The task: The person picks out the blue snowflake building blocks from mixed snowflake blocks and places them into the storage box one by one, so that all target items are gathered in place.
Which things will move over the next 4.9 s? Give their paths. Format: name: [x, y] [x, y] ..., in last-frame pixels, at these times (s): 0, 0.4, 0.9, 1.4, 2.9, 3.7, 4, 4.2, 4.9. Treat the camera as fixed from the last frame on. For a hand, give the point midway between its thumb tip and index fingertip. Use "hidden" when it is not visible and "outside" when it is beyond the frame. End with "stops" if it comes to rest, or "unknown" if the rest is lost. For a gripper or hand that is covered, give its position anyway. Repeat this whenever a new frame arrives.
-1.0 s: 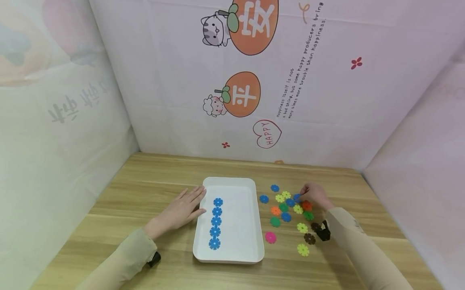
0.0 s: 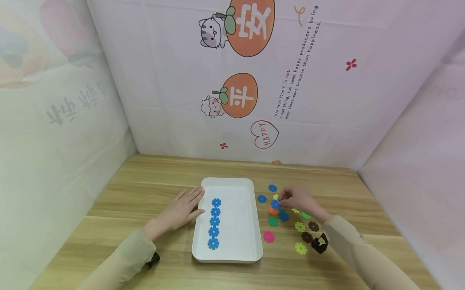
blue snowflake block: [275, 204] [259, 216] [245, 227] [235, 238] [233, 243] stops
blue snowflake block: [284, 216] [284, 216] [284, 216] [284, 216] [284, 216] [283, 216] [282, 216] [283, 216] [262, 210]
right hand: [284, 204] [267, 213] [252, 223] [241, 234] [281, 210] [289, 218] [289, 219] [290, 216] [269, 207]

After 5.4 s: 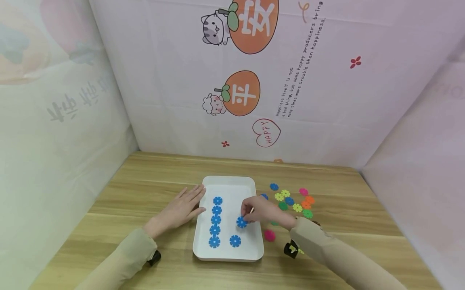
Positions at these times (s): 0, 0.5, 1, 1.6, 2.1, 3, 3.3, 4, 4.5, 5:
blue snowflake block: [242, 222] [238, 228] [236, 229] stops
blue snowflake block: [290, 201] [290, 201] [290, 201] [290, 201] [290, 201] [290, 201] [290, 201] [289, 200] [289, 199] [272, 196]
right hand: [249, 218] [243, 224] [243, 226] [243, 227] [242, 226] [286, 195] [296, 197] [295, 203] [295, 197] [279, 194]

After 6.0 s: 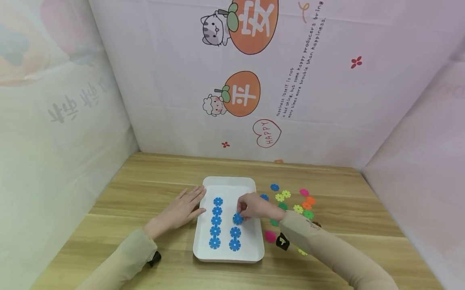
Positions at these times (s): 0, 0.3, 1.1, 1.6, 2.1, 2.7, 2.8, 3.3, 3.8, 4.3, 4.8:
blue snowflake block: [275, 187] [275, 187] [275, 187] [275, 187] [275, 187] [274, 188] [274, 187] [275, 189] [273, 188] [261, 188] [239, 204]
right hand: [244, 215] [243, 217] [249, 208] [276, 184] [282, 186] [280, 188] [280, 189] [281, 189] [280, 186] [267, 187] [245, 201]

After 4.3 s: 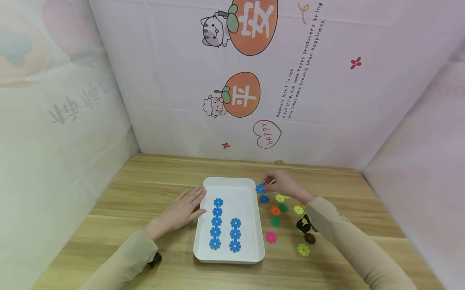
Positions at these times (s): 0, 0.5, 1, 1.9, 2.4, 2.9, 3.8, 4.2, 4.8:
blue snowflake block: [261, 188] [239, 205] [236, 211] stops
right hand: [268, 188] [246, 202] [242, 209] [242, 208] [245, 202] [267, 191] [269, 199] [270, 198] [271, 195]

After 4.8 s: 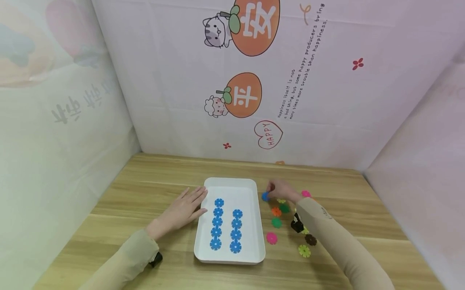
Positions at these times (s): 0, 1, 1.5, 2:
blue snowflake block: [266, 196] [241, 200] [240, 204] hidden
right hand: [272, 195] [248, 196] [246, 200] unknown

